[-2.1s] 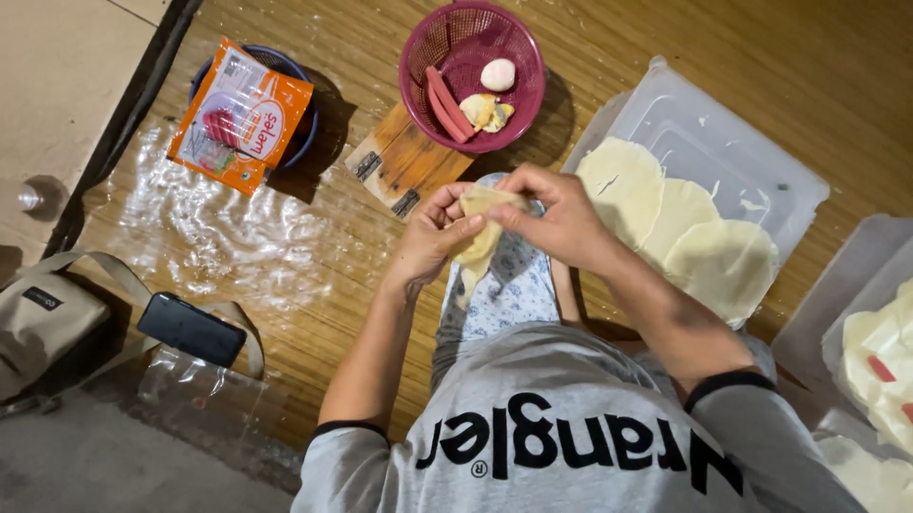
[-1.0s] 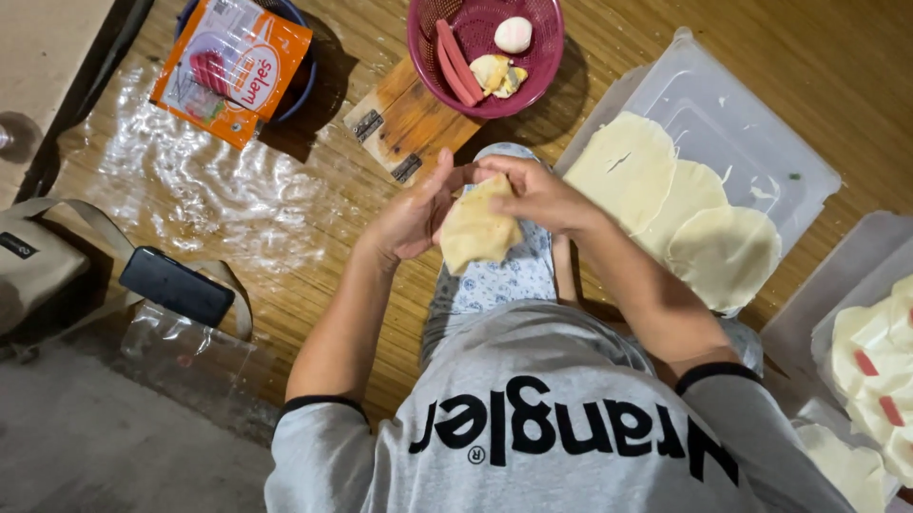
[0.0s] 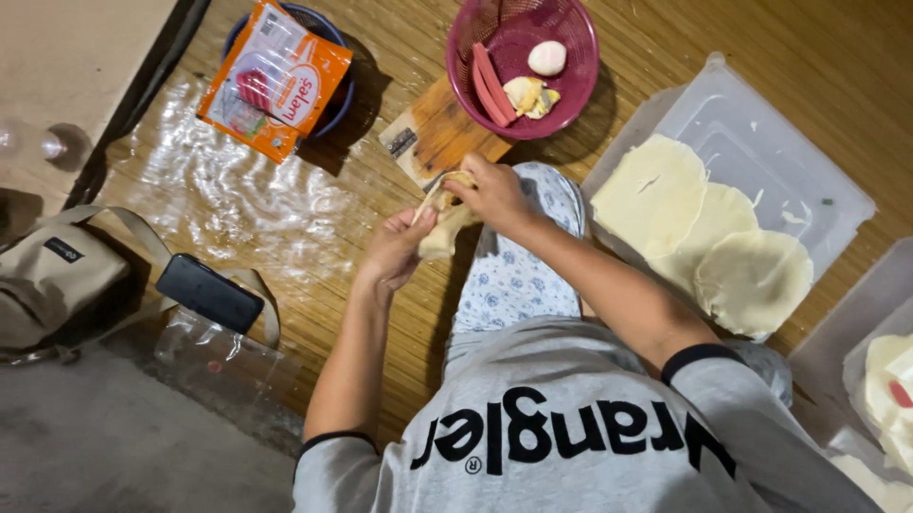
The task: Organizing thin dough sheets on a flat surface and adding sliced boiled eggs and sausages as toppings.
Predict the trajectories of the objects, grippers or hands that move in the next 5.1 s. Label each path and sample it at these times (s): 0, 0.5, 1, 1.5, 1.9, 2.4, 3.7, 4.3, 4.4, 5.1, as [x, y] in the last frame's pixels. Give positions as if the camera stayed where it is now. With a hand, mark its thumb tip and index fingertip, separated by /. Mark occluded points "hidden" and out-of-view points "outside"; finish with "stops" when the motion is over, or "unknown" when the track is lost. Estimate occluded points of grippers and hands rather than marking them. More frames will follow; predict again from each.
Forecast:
yellowish torn dough sheet: [444, 217] [394, 200] [492, 227] [608, 245] [612, 193] [620, 176] hidden [665, 188] stops
folded dough scrap: hidden [420, 154] [441, 162] stops
left hand: [428, 214]/[432, 222] [339, 172]/[376, 174] [487, 213]/[488, 201] [595, 243]/[599, 235] [606, 171]/[605, 170] [615, 147]/[610, 142] [642, 211]/[665, 143] [774, 366]/[823, 366] [821, 484]/[830, 487] outside
right hand: [439, 186]/[464, 181] [416, 170]/[428, 143] [494, 196]/[479, 177] [633, 246]/[640, 230] [638, 195]/[646, 186] [647, 176]/[667, 165] [638, 268]/[637, 264] outside outside outside

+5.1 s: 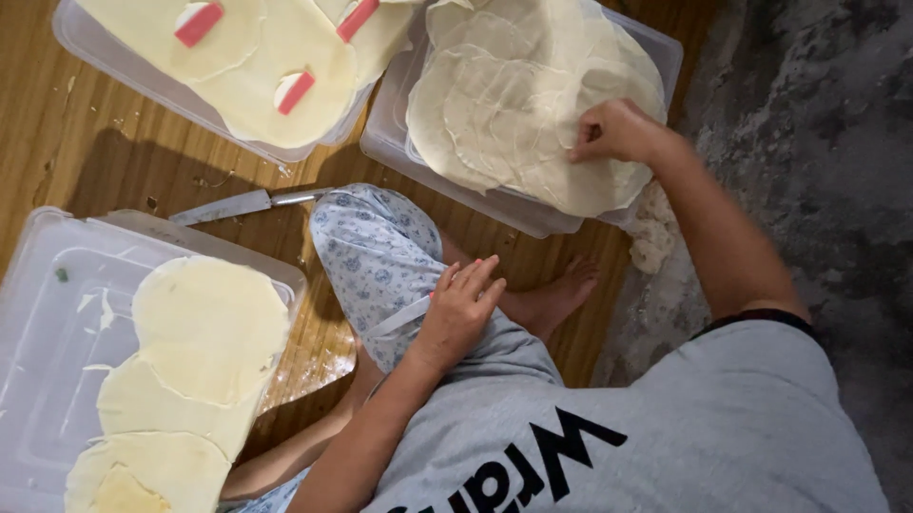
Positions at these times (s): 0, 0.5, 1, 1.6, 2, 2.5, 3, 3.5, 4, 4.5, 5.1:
thin round dough sheet: hidden [588, 144] [598, 127] [628, 115] [681, 116] [748, 28] [153, 273] [219, 474] [164, 489] [78, 399] [92, 377]
left hand: [496, 290]/[505, 281] [493, 291]/[501, 281] [486, 299]/[494, 282] [483, 302]/[489, 288] [477, 305]/[484, 287] [495, 260]/[504, 235] [168, 339]/[115, 340] outside/[140, 501] outside outside/[17, 481] [120, 434]/[88, 430]
right hand: [573, 162]/[585, 150] [574, 159]/[589, 148] [621, 124]/[616, 113] [644, 94]/[655, 101] [743, 84]/[750, 92] outside [175, 273]/[146, 260] [138, 425]/[145, 437] [132, 481]/[104, 498] [50, 375]/[26, 381] [135, 383]/[104, 398]

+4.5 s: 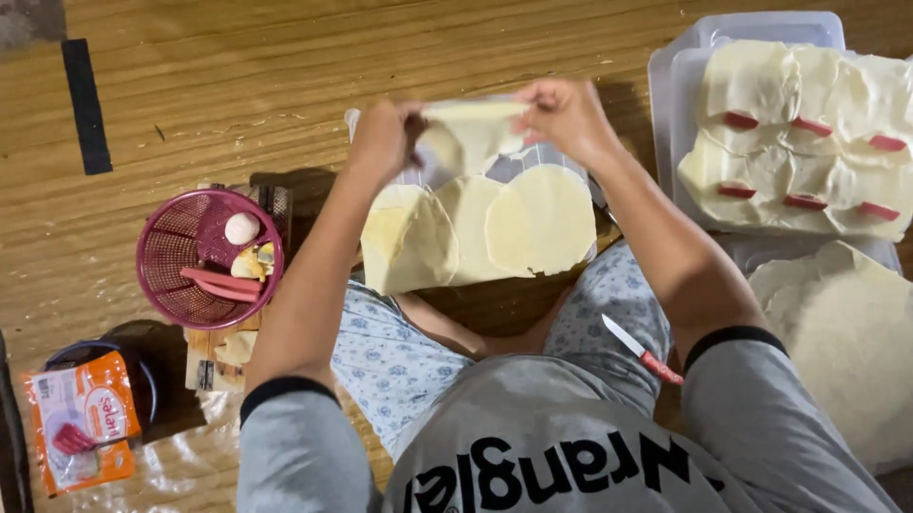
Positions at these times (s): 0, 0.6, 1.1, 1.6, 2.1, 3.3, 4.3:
thin round dough sheet: [471, 131] [461, 132] [421, 119] stops
thin round dough sheet: hidden hidden hidden hidden hidden [838, 384] [838, 463]
left hand: [422, 123]/[433, 127] [428, 165]/[430, 145] [451, 195]/[444, 154] [468, 190]/[455, 147] [498, 180]/[468, 136] [528, 196]/[526, 155] [541, 192]/[541, 159]
right hand: [524, 114]/[515, 103] [504, 162]/[494, 149] [505, 204]/[513, 163] [848, 363]/[851, 355] [821, 378]/[830, 386] [845, 399]/[851, 376] [891, 496]/[892, 490]

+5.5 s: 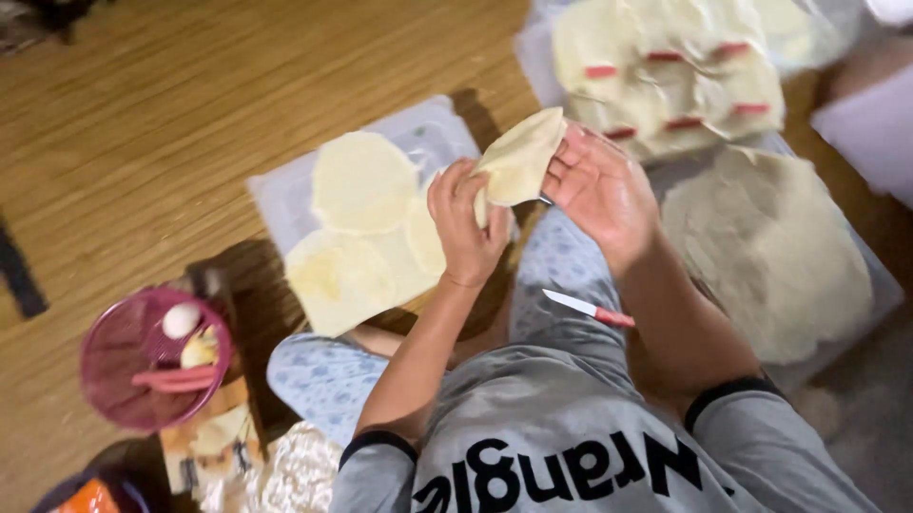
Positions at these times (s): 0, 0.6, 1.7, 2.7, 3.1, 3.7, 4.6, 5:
thin round dough sheet: [518, 160] [403, 285] [418, 206] [406, 156] [401, 149] stops
thin round dough sheet: hidden hidden hidden hidden hidden hidden [755, 289] [768, 305]
left hand: [505, 193]/[487, 173] [396, 245]/[400, 242] [347, 210]/[347, 209] [407, 223]/[394, 205] [408, 217]/[388, 189] [471, 230]/[460, 204] [481, 242]/[474, 212] [484, 242]/[479, 212]
right hand: [573, 130]/[562, 126] [425, 234]/[412, 205] [459, 177]/[446, 163] [451, 192]/[448, 186] [614, 237]/[619, 221] [734, 272]/[738, 272] [779, 300]/[770, 283] [795, 292]/[794, 301]

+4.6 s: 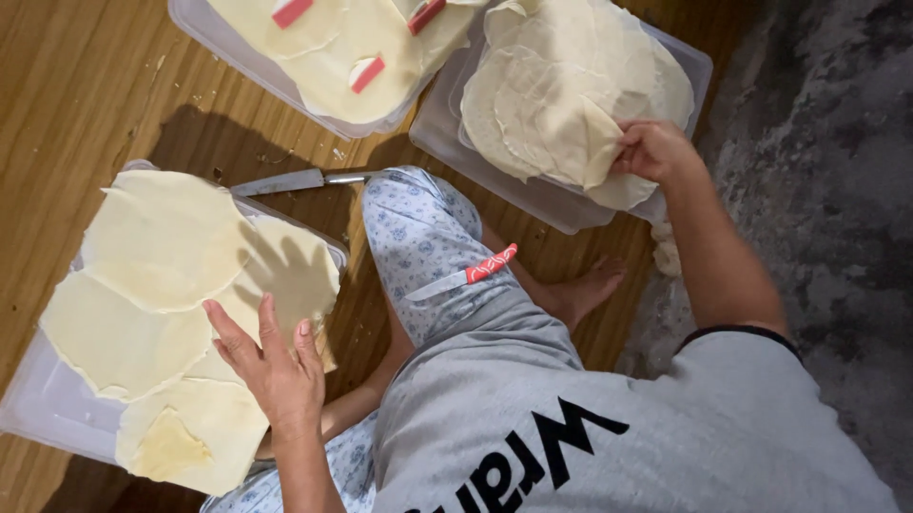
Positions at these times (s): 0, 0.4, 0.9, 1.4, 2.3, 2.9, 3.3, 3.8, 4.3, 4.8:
thin round dough sheet: [602, 143] [621, 149] [687, 167] [753, 101] outside outside outside outside [29, 459] [26, 486]
left hand: [304, 319]/[271, 295] [305, 318]/[275, 293] [321, 318]/[294, 292] [406, 297]/[392, 266] [158, 471]/[167, 491] outside outside [41, 512]/[24, 503] [113, 449]/[80, 445] [150, 455]/[98, 459]
right hand: [627, 140]/[611, 128] [635, 124]/[640, 131] [751, 145]/[752, 149] [795, 62]/[780, 67] [165, 381]/[196, 372] [177, 483]/[159, 478] [102, 499]/outside [46, 426]/[27, 423] [110, 399]/[82, 406] [176, 412]/[133, 400]

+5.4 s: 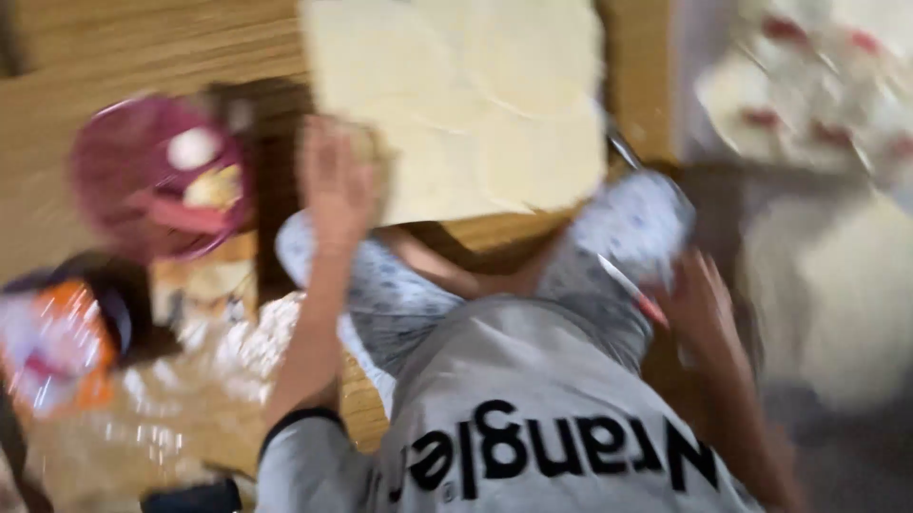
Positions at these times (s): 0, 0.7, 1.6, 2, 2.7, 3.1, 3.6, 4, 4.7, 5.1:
whole peeled boiled egg: [191, 148] [195, 118] [289, 228] [308, 246] [326, 232] [311, 241] [306, 244] [304, 239] [300, 260] [315, 261]
small red-handled knife: [636, 295] [679, 327] [415, 225] [416, 228] [421, 203] [424, 210] [425, 214] [411, 226] [402, 251] [400, 255]
left hand: [365, 170]/[342, 131] [234, 122]/[198, 109] [311, 208]/[331, 167] [347, 228]/[341, 171] [361, 218]/[348, 175] [380, 215]/[351, 184] [390, 214]/[344, 176] [348, 218]/[339, 172] [352, 238]/[346, 184] [370, 243]/[350, 189]
right hand: [644, 289]/[674, 276] [679, 289]/[681, 294] [409, 220]/[382, 186] [417, 233]/[390, 193] [418, 192]/[398, 167] [420, 194]/[394, 186] [424, 178]/[423, 235] [403, 226]/[385, 186] [393, 254]/[374, 200] [390, 258]/[375, 201]

